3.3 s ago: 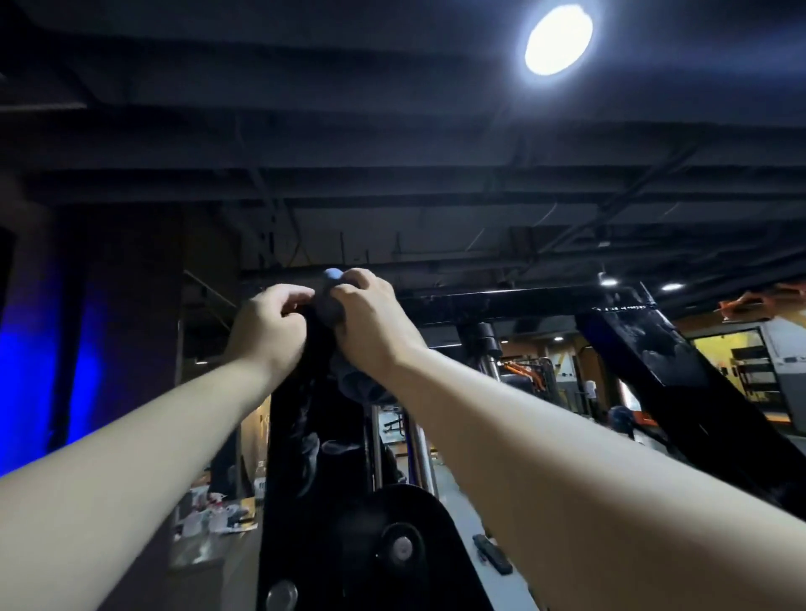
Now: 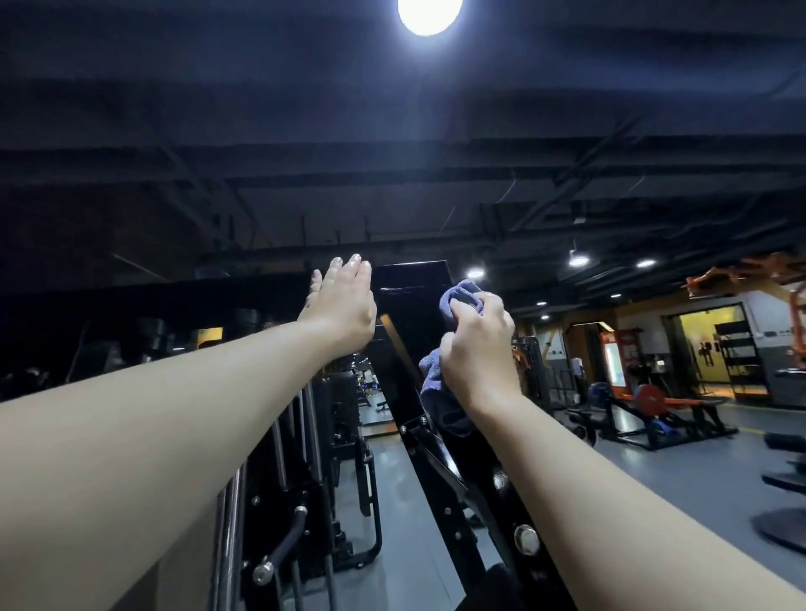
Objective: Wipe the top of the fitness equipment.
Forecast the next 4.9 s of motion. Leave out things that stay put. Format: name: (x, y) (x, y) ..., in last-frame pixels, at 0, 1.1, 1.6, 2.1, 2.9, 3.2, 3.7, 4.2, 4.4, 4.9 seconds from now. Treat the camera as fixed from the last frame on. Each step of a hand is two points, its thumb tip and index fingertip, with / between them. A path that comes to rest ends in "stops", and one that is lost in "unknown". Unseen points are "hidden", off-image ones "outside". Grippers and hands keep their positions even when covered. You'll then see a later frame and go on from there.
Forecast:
blue-purple towel: (451, 330) (553, 443) (477, 324) (303, 261) (229, 299) (159, 315) (99, 323) (54, 328) (42, 375) (25, 362)
left hand: (363, 292)/(359, 262) (505, 471)/(530, 461) (440, 355)/(461, 342) (311, 293)/(311, 279) (215, 296)/(238, 293) (152, 301)/(172, 287) (81, 311)/(111, 293) (36, 325)/(79, 308) (11, 397)/(70, 385) (3, 378)/(71, 350)
right hand: (464, 331)/(454, 307) (575, 454)/(552, 433) (485, 398)/(503, 357) (416, 311)/(427, 275) (318, 295)/(322, 260) (284, 297)/(296, 262) (238, 307)/(250, 267) (217, 319)/(236, 275) (176, 324)/(203, 277) (80, 359)/(105, 303)

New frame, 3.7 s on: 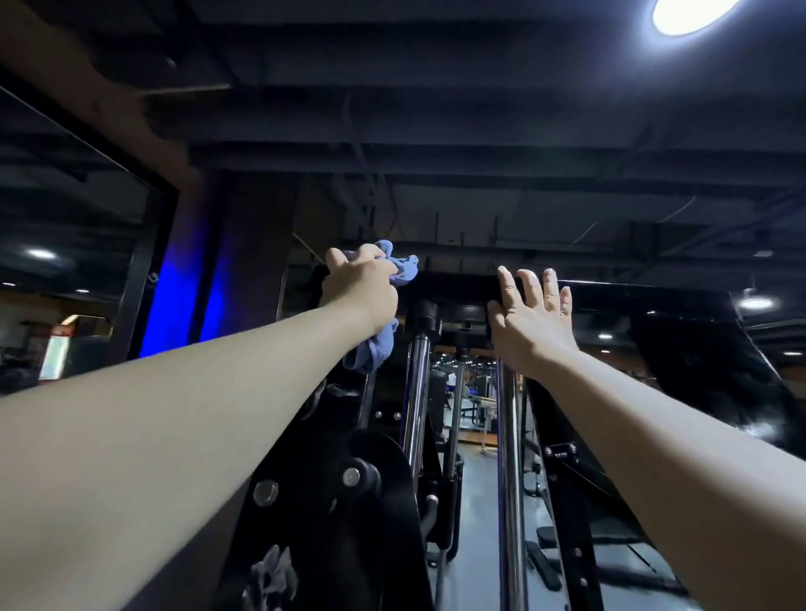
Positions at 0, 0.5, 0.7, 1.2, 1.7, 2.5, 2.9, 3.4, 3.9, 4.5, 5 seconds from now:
blue-purple towel: (382, 296) (354, 295) (358, 333) (347, 320) (311, 374) (299, 388) (313, 395) (297, 417) (263, 447) (271, 440) (244, 476)
left hand: (377, 284)/(389, 272) (349, 290)/(367, 280) (341, 346)/(371, 346) (340, 331)/(374, 316) (278, 360)/(313, 352) (310, 323)/(336, 306) (319, 332)/(354, 318) (326, 332)/(355, 319) (323, 345)/(348, 324) (318, 346)/(346, 324) (314, 350)/(343, 327)
right hand: (496, 302)/(507, 265) (478, 309)/(494, 270) (446, 308)/(466, 269) (383, 325)/(397, 280) (273, 395)/(357, 347) (318, 368)/(333, 335) (328, 369)/(353, 352) (316, 398)/(341, 372) (272, 462)/(293, 417) (281, 435)/(303, 400) (252, 487)/(270, 447)

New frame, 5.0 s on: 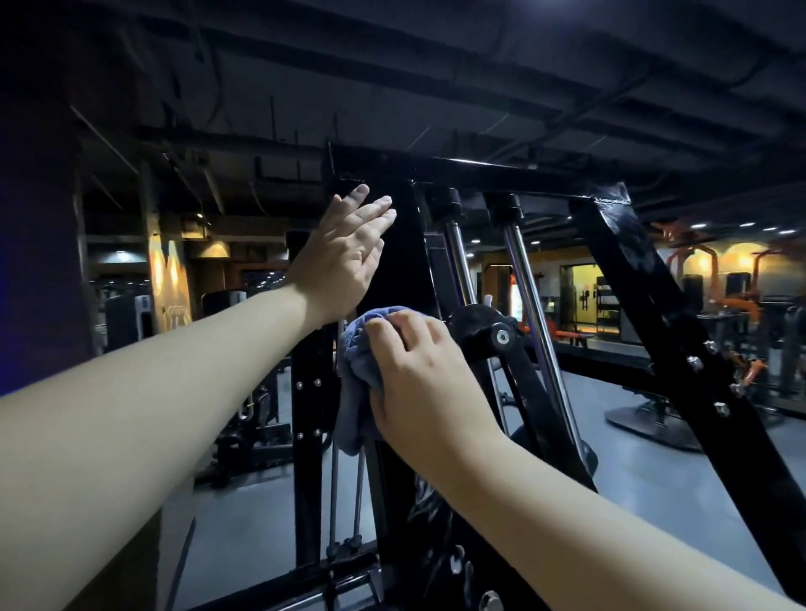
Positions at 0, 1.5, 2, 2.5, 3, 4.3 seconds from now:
blue-purple towel: (364, 372) (371, 414) (381, 459) (391, 465) (406, 469) (416, 555)
left hand: (377, 239)/(388, 214) (383, 268)/(398, 236) (390, 293)/(405, 257) (409, 340)/(418, 295) (410, 355)/(421, 308) (416, 384)/(430, 334)
right hand: (384, 376)/(380, 338) (392, 424)/(390, 373) (400, 469)/(410, 409) (399, 459)/(425, 408) (412, 473)/(440, 425) (413, 557)/(436, 501)

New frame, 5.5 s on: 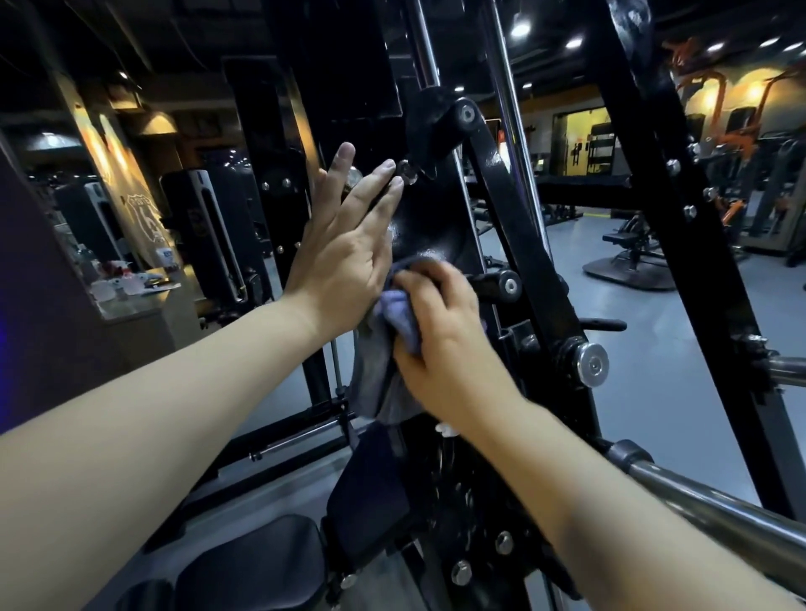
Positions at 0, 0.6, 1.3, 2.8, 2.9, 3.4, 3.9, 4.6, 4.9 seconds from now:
blue-purple towel: (390, 330) (394, 393) (419, 490) (447, 411) (436, 438) (451, 424) (431, 466) (463, 548) (444, 526)
left hand: (382, 219)/(391, 176) (378, 236)/(389, 194) (393, 290)/(398, 237) (427, 391)/(440, 340) (426, 391)/(441, 343) (427, 386)/(436, 333) (434, 390)/(437, 343) (439, 450)/(455, 403) (444, 475)/(454, 419)
right hand: (400, 328)/(402, 280) (398, 401)/(410, 349) (419, 497)/(433, 444) (458, 393)/(484, 361) (443, 440)/(470, 390) (482, 398)/(481, 362) (448, 482)/(458, 432) (481, 553)/(507, 506) (438, 530)/(464, 481)

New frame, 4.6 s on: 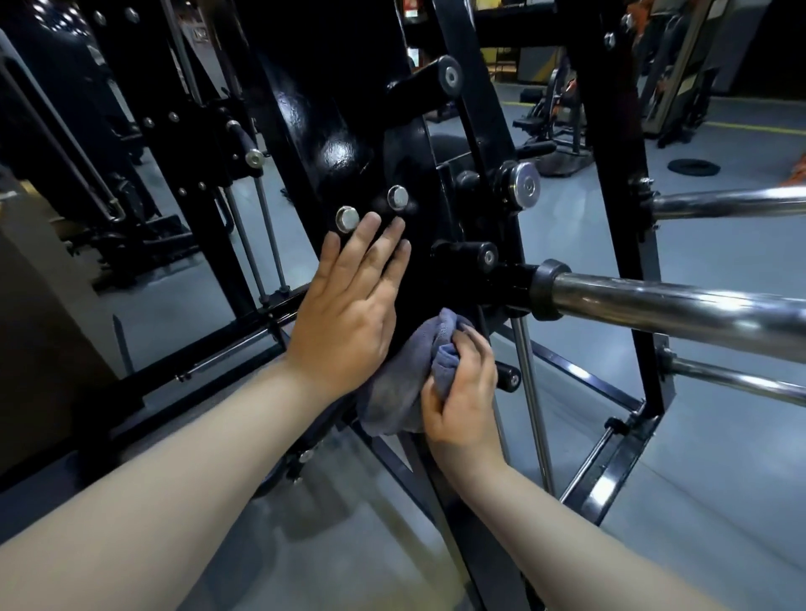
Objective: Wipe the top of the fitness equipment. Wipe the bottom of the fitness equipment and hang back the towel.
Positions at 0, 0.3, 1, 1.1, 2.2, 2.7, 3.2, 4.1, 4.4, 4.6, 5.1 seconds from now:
blue-purple towel: (416, 372) (397, 353) (409, 389) (412, 406) (421, 392) (435, 349) (409, 340) (391, 285) (356, 222) (326, 102) (362, 43)
left hand: (386, 282)/(397, 232) (393, 302)/(397, 250) (388, 308)/(398, 257) (386, 310)/(399, 258) (391, 334)/(405, 287) (395, 332)/(406, 286) (381, 321)/(393, 272) (363, 294)/(364, 226) (330, 215)/(330, 142) (304, 158)/(291, 63) (356, 105)/(343, 4)
right hand: (432, 370)/(452, 330) (392, 356)/(412, 311) (412, 397)/(423, 355) (418, 419)/(423, 377) (427, 388)/(444, 342) (431, 374)/(439, 330) (395, 358)/(415, 306) (386, 298)/(391, 238) (347, 190)/(348, 149) (302, 97)/(329, 32) (343, 4)/outside

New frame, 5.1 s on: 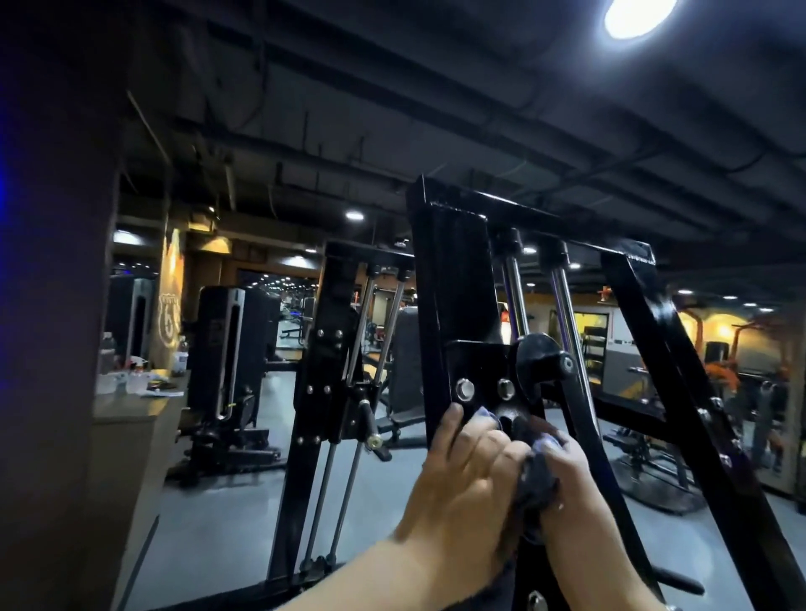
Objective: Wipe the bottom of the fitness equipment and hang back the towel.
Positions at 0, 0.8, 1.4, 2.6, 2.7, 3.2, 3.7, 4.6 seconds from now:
blue-purple towel: (531, 476) (490, 322) (497, 286) (464, 225) (471, 219) (474, 223) (487, 177) (483, 235)
left hand: (515, 509)/(522, 449) (475, 307)/(490, 272) (481, 269)/(495, 242) (448, 212)/(456, 187) (449, 217)/(451, 185) (450, 206)/(461, 175) (444, 213)/(450, 169) (451, 250)/(458, 219)
right hand: (524, 451)/(510, 441) (494, 363)/(497, 333) (497, 349)/(505, 356) (499, 341)/(494, 324) (496, 329)/(495, 298) (444, 242)/(449, 206) (464, 196)/(466, 156) (468, 262)/(481, 217)

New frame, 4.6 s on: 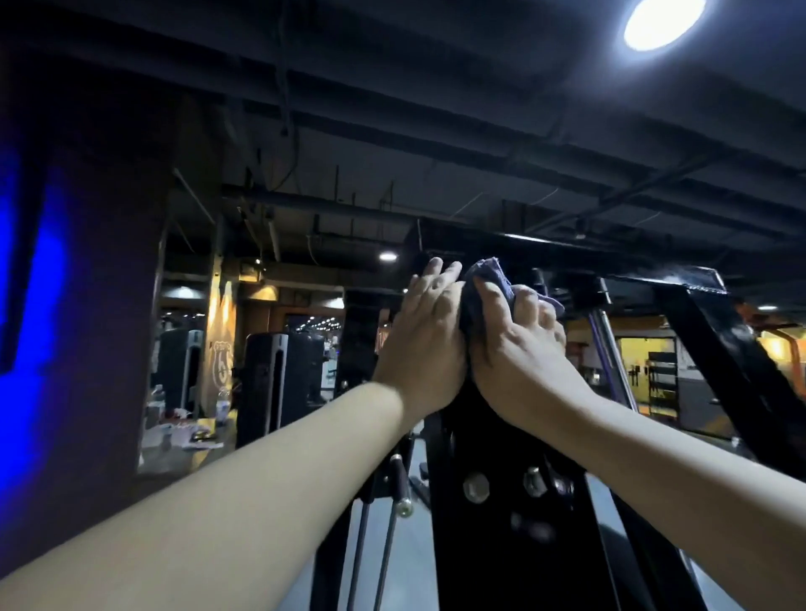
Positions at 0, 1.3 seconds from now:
blue-purple towel: (491, 296) outside
left hand: (453, 317)/(460, 278) outside/(530, 581)
right hand: (474, 330)/(487, 275) outside

